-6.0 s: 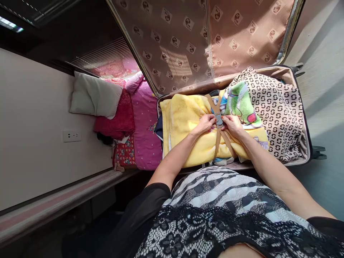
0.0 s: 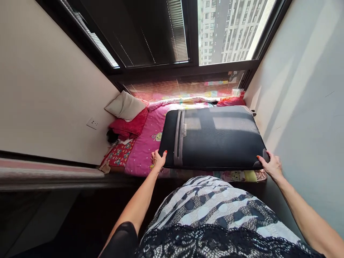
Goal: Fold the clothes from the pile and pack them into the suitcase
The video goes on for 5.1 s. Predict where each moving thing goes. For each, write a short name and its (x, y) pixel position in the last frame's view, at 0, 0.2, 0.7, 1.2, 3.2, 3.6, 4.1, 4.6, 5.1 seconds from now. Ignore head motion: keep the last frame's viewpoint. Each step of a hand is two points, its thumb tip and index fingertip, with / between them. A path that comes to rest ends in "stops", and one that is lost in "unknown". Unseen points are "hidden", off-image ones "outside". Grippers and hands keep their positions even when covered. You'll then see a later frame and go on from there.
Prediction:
black suitcase with pink lining: (212, 136) (212, 137) (211, 140) (212, 140) (209, 146) (212, 139) (216, 135) stops
left hand: (164, 151)/(159, 149) (161, 152)/(160, 151) (159, 152)/(159, 152) (159, 140)/(160, 142) unknown
right hand: (259, 155)/(265, 152) (261, 156)/(266, 152) (259, 155)/(261, 150) (265, 137)/(266, 135) (252, 121)/(252, 127) (264, 145)/(264, 151) (232, 168)/(232, 170) (204, 169)/(206, 175) (231, 164)/(231, 164)

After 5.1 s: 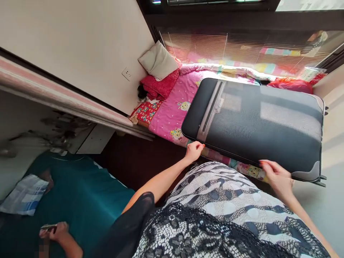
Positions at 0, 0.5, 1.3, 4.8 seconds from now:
black suitcase with pink lining: (255, 127) (248, 123) (244, 123) (247, 121)
left hand: (207, 143)/(206, 147) (201, 131)/(203, 128) (213, 106)/(220, 98) (213, 78)/(208, 81)
right hand: (261, 161)/(259, 160) (272, 152)/(286, 147) (270, 152)/(284, 150) unknown

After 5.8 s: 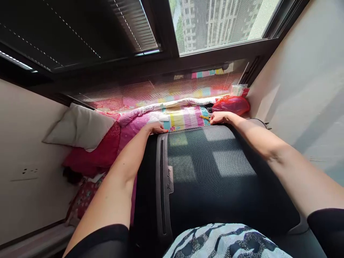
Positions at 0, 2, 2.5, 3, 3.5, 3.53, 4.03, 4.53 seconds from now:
right hand: (211, 127)/(214, 124) (237, 123)/(236, 118) unknown

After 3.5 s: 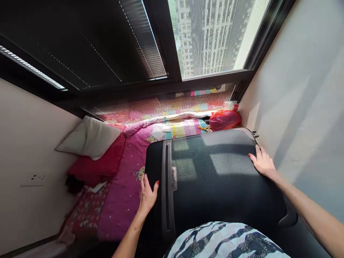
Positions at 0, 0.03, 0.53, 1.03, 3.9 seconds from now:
black suitcase with pink lining: (210, 183) (210, 183) (213, 183) (212, 185) (207, 148)
left hand: (155, 181)/(145, 174) (154, 184)/(144, 178) (148, 208)/(143, 209) (146, 211)/(140, 209) (178, 185)/(174, 173)
right hand: (250, 152)/(256, 146) (252, 156)/(258, 150) (275, 190)/(280, 190) (284, 191)/(283, 190) (242, 164)/(240, 157)

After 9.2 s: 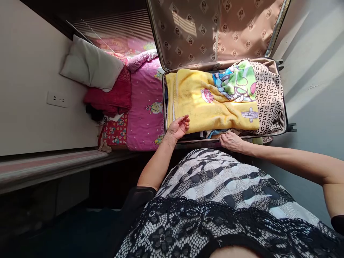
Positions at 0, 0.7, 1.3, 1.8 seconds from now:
yellow cartoon fleece blanket: (212, 102) (212, 103) (214, 104) (189, 99)
left hand: (185, 118)/(187, 116) (173, 122)/(174, 122) (191, 124)/(186, 115) (168, 108)/(173, 111)
right hand: (223, 141)/(223, 141) (227, 132)/(223, 131) (243, 109)/(242, 106) unknown

